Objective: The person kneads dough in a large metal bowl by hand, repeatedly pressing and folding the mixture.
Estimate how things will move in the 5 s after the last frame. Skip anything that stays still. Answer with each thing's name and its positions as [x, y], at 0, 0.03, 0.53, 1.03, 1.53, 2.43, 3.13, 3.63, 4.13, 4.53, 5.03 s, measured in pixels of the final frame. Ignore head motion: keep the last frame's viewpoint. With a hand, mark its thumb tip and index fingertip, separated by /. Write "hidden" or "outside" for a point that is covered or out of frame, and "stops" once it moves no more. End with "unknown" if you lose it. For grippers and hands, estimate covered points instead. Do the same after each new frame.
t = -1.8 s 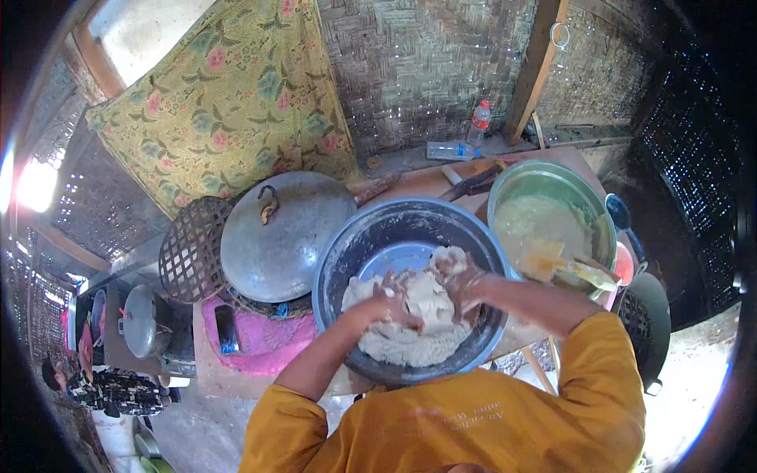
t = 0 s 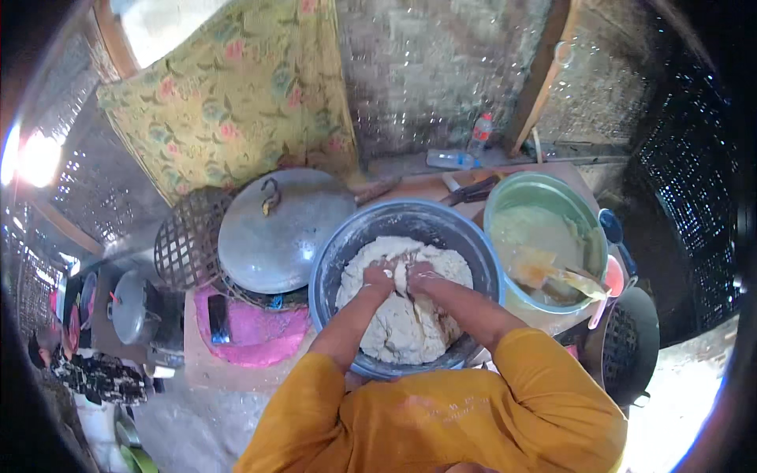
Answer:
large lump of white dough: [403, 300] [405, 300] [410, 304] [407, 286] [409, 306] [409, 310] [409, 312] [412, 301] [409, 306] stops
left hand: [407, 277]/[405, 266] [406, 279]/[403, 268] [392, 307]/[376, 275] [428, 334]/[407, 321] [393, 273]/[388, 261] [411, 311]/[394, 282] [397, 305]/[398, 297] [393, 292]/[368, 260] [384, 249]/[381, 254] [410, 294]/[398, 284] [410, 329]/[407, 325]
right hand: [410, 283]/[413, 274] [407, 288]/[410, 277] [449, 263]/[457, 271] [404, 232]/[405, 228] [447, 297]/[442, 289] [438, 317]/[435, 294] [421, 317]/[413, 286] [425, 275]/[424, 267] [394, 238]/[388, 254] [434, 281]/[422, 290] [431, 328]/[416, 306]

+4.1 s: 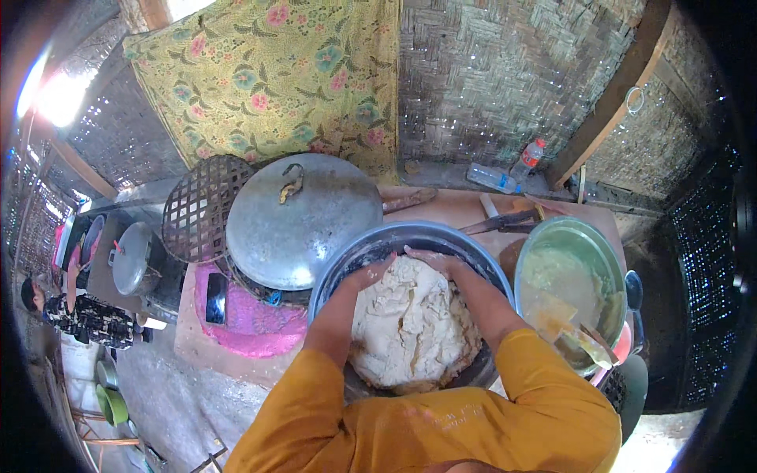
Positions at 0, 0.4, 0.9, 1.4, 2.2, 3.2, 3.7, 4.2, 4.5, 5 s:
large lump of white dough: [412, 324] [414, 339] [413, 329] [409, 317] [421, 326] [412, 323] [409, 327] [410, 325] [412, 330] [422, 339]
left hand: [397, 260]/[392, 262] [415, 318]/[404, 301] [408, 348]/[406, 344] [407, 332]/[408, 311] [414, 251]/[413, 258] [403, 330]/[402, 324] [388, 334]/[373, 297] [375, 266]/[372, 270] [396, 273]/[401, 284] [420, 384]/[419, 366]
right hand: [409, 251]/[400, 265] [444, 311]/[429, 314] [429, 352]/[419, 325] [422, 317]/[420, 297] [444, 256]/[425, 269] [410, 341]/[415, 334] [419, 318]/[424, 306] [388, 259]/[389, 272] [412, 265]/[400, 276] [443, 391]/[441, 362]

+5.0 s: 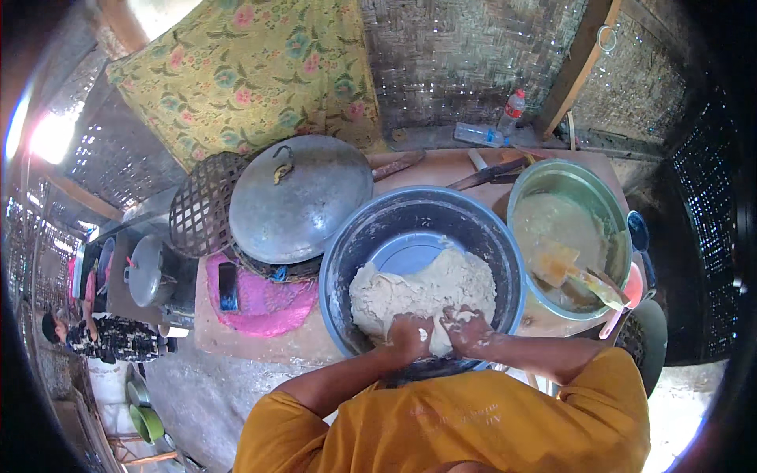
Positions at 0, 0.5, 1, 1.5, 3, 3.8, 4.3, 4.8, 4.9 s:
large lump of white dough: [423, 298] [423, 288] [429, 294] [429, 284] [417, 281] [419, 295] [405, 286] [404, 291] [407, 292]
left hand: [428, 344]/[425, 326] [422, 286]/[421, 283] [438, 247]/[433, 224] [420, 213]/[418, 220] [419, 278]/[412, 268] [451, 230]/[442, 232] [411, 293]/[400, 260] [393, 334]/[389, 309] [396, 319]/[392, 302]
right hand: [451, 349]/[446, 319] [433, 297]/[428, 269] [473, 284]/[474, 280] [449, 222]/[442, 225] [426, 276]/[430, 263] [443, 305]/[449, 293] [438, 303]/[435, 276] [418, 329]/[422, 324] [420, 322]/[428, 317]

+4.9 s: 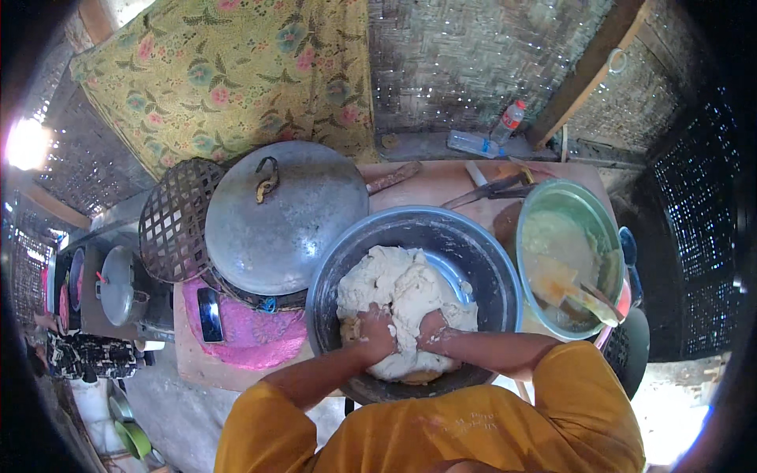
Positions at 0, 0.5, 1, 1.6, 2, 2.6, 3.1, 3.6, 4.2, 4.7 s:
large lump of white dough: [405, 311] [402, 307] [410, 309] [416, 332] [420, 333] [414, 314] [414, 316] [410, 311] [416, 310] [408, 296]
left hand: [395, 341]/[389, 322] [396, 319]/[395, 289] [375, 248]/[374, 250] [416, 314]/[409, 301] [417, 379]/[420, 333] [413, 276]/[414, 253] [401, 330]/[403, 288] [389, 306]/[389, 278] [385, 257]/[384, 247] [381, 286]/[362, 255]
right hand: [419, 341]/[426, 335] [426, 330]/[424, 318] [405, 231]/[402, 246] [438, 301]/[425, 305] [467, 365]/[451, 330] [429, 277]/[419, 253] [433, 337]/[426, 288] [407, 310]/[403, 271] [451, 321]/[446, 293] [422, 277]/[447, 243]

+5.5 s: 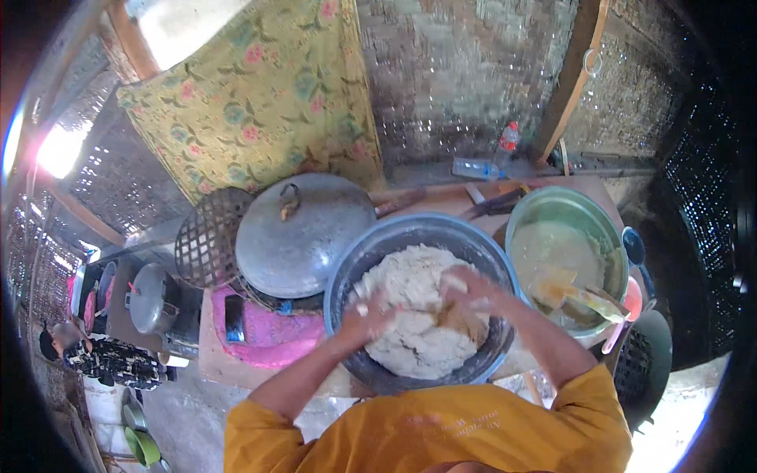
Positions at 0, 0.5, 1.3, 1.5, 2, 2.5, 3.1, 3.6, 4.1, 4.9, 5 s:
left hand: [399, 310]/[380, 285] [417, 254]/[408, 260] [416, 341]/[412, 331] [415, 309]/[412, 309] [411, 305]/[406, 278] [404, 252]/[401, 256] [421, 344]/[410, 320] [417, 308]/[413, 306] [412, 308]/[398, 282] [408, 256]/[417, 262] [413, 272]/[420, 272]
right hand: [446, 298]/[440, 278] [419, 245]/[418, 257] [437, 346]/[432, 316] [424, 313]/[421, 296] [437, 298]/[436, 282] [427, 242]/[416, 257] [433, 339]/[432, 313] [433, 321]/[426, 289] [444, 308]/[443, 289] [428, 253]/[415, 266] [436, 266]/[425, 281]

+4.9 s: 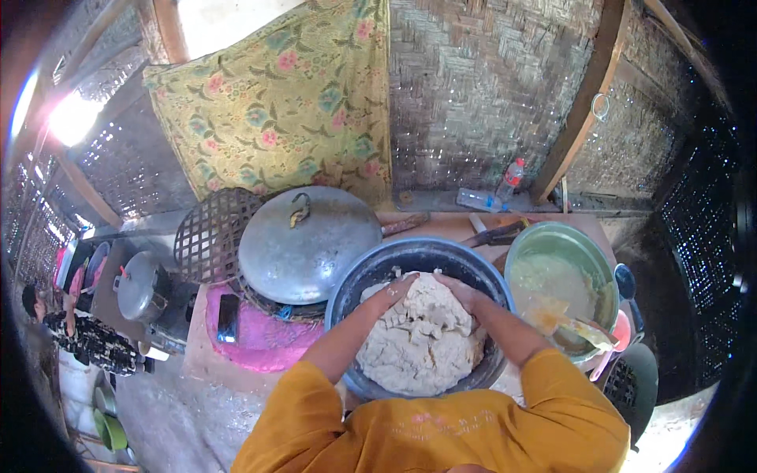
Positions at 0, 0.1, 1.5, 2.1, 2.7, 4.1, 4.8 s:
large lump of white dough: [419, 333] [424, 338] [427, 337] [421, 336] [430, 331] [435, 335] [427, 339]
left hand: [416, 276]/[422, 283] [420, 291]/[425, 293] [373, 307]/[376, 309] [388, 289]/[398, 301] [440, 373]/[435, 346] [436, 268]/[428, 273] [398, 392]/[398, 357]
right hand: [436, 275]/[421, 286] [443, 287]/[429, 301] [391, 288]/[405, 286] [393, 291]/[395, 293] [455, 368]/[442, 342] [457, 272]/[438, 280] [418, 376]/[420, 354]

